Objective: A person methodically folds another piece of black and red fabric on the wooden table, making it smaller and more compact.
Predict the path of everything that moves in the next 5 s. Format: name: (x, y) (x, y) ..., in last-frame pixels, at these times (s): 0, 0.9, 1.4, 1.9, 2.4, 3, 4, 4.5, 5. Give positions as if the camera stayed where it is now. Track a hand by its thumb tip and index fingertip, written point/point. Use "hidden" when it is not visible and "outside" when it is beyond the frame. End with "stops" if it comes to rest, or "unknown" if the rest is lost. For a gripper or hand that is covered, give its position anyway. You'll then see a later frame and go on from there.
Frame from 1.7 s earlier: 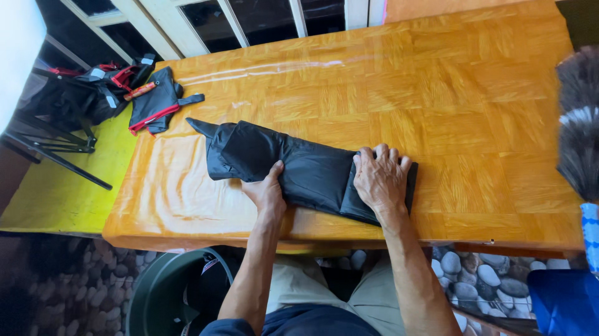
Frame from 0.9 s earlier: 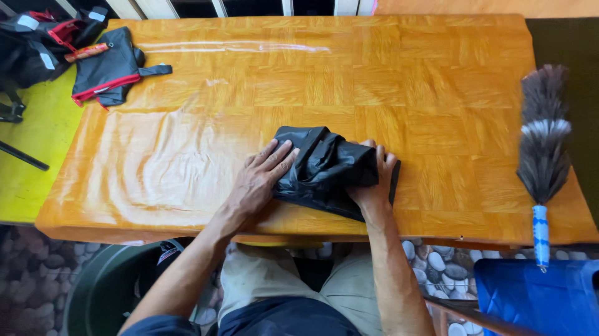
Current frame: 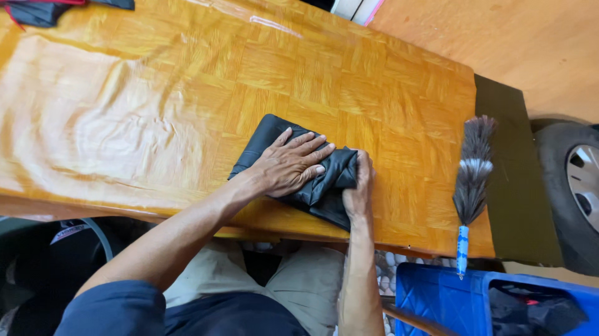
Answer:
left hand: (325, 174)/(335, 152) (328, 199)/(353, 180) (328, 208)/(346, 185) (317, 190)/(335, 145) (326, 190)/(338, 151) (313, 199)/(346, 189) (323, 213)/(348, 195) (325, 195)/(332, 178) (325, 210)/(335, 201)
right hand: (347, 165)/(346, 162) (379, 166)/(368, 160) (367, 164)/(359, 157) (343, 156)/(338, 149) (326, 160)/(330, 152) (385, 162)/(367, 160) (368, 158)/(358, 152) (383, 162)/(367, 155) (364, 153)/(352, 152)

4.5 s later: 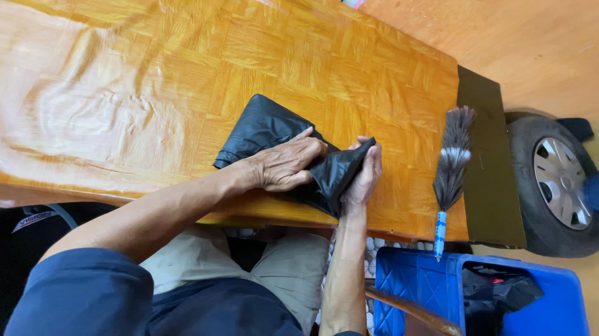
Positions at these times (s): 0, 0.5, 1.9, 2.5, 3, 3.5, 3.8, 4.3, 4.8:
black folded fabric: (295, 154) (290, 155) (297, 155) (308, 161) (306, 159) (303, 160) (304, 159) (300, 153) (274, 154)
left hand: (316, 183)/(323, 166) (316, 197)/(325, 189) (314, 150)/(314, 134) (309, 183)/(326, 147) (307, 180)/(322, 144) (316, 182)/(319, 142) (320, 174)/(316, 138) (302, 167)/(305, 142) (287, 174)/(278, 171)
right hand: (375, 151)/(359, 144) (356, 142)/(343, 141) (315, 137)/(326, 137) (325, 164)/(335, 152) (302, 188)/(328, 166) (344, 177)/(370, 168) (322, 168)/(358, 164) (315, 178)/(344, 170) (272, 195)/(307, 153)

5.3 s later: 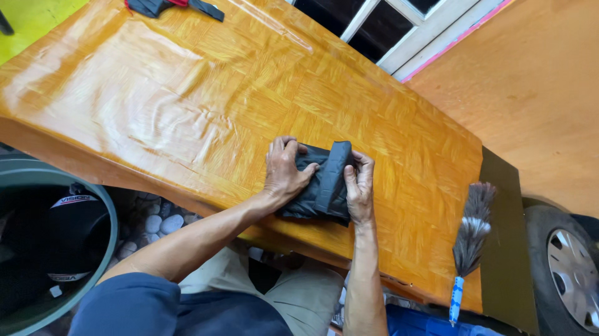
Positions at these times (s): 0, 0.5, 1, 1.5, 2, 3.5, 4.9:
black folded fabric: (316, 182) (305, 181) (315, 181) (370, 157) (366, 150) (349, 161) (349, 153)
left hand: (315, 173)/(304, 158) (292, 156)/(299, 149) (321, 166)/(299, 167) (361, 154)/(363, 118) (356, 169)/(344, 140) (356, 164)/(344, 147) (358, 143)/(341, 134)
right hand: (350, 171)/(353, 159) (308, 164)/(310, 153) (310, 169)/(370, 146) (360, 160)/(389, 151) (370, 161)/(407, 150) (330, 129)/(349, 130) (373, 121)/(382, 140)

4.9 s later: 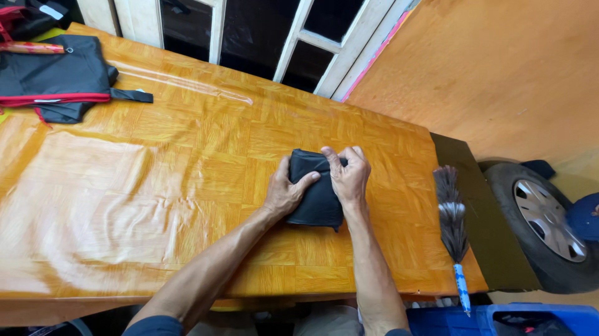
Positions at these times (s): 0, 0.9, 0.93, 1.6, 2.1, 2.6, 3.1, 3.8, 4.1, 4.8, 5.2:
black folded fabric: (314, 189) (303, 175) (302, 173) (291, 155) (258, 149) (313, 183) (315, 183) (306, 183) (300, 181) (290, 183) (291, 184)
left hand: (319, 179)/(301, 174) (284, 159)/(286, 144) (282, 158)/(283, 144) (256, 142)/(258, 137) (221, 135)/(234, 130) (294, 175)/(300, 150) (295, 169)/(303, 145) (296, 176)/(278, 137) (290, 178)/(283, 142) (280, 173)/(280, 135) (283, 205)/(265, 134)
right hand: (326, 154)/(339, 167) (300, 180)/(332, 161) (306, 176)/(336, 161) (279, 191)/(290, 182) (294, 205)/(310, 159) (311, 193)/(327, 184) (313, 190)/(340, 195) (314, 189)/(333, 198) (302, 190)/(320, 177) (289, 187)/(295, 134) (271, 168)/(283, 159)

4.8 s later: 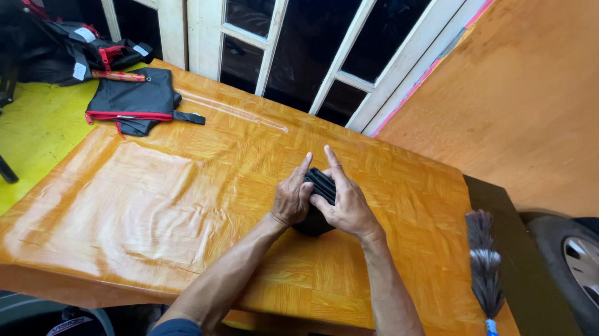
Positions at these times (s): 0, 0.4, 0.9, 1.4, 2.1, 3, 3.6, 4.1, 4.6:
black folded fabric: (316, 201) (318, 202) (308, 201) (318, 204) (326, 226) (328, 214) (358, 257) (328, 259) (331, 257)
left hand: (308, 190)/(312, 156) (308, 220)/(299, 155) (302, 202)/(303, 150) (321, 195)/(322, 166) (329, 194)/(305, 202) (318, 191)/(300, 199) (363, 224)/(360, 212) (342, 207)/(331, 213) (363, 243)/(337, 213)
right hand: (315, 205)/(325, 157) (301, 186)/(312, 179) (305, 189)/(319, 161) (326, 213)/(355, 211) (332, 181)/(332, 192) (294, 237)/(317, 204) (355, 253)/(359, 217) (335, 214)/(334, 222) (340, 233)/(334, 233)

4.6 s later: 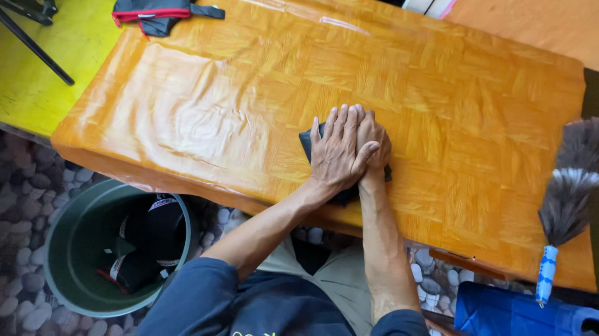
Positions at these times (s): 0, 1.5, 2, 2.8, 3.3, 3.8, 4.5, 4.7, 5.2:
black folded fabric: (344, 163) (302, 141) (317, 124) (351, 181) (354, 183) (371, 210) stops
black pouch with red zipper: (152, 6) (152, 6) outside (269, 106) (300, 106) stops
left hand: (379, 149)/(355, 114) (314, 111)/(319, 120) (294, 136)/(310, 121) (370, 136)/(372, 140) (374, 146)/(372, 143) (393, 155)/(390, 141) (349, 144)/(355, 137) (335, 149)/(343, 138) (313, 150)/(315, 137)
right hand: (358, 138)/(355, 139) (188, 29)/(189, 19) (157, 9)/(160, 1) (313, 95)/(321, 83) (359, 158)/(373, 133) (365, 209)/(371, 192) (371, 210)/(375, 196) stops

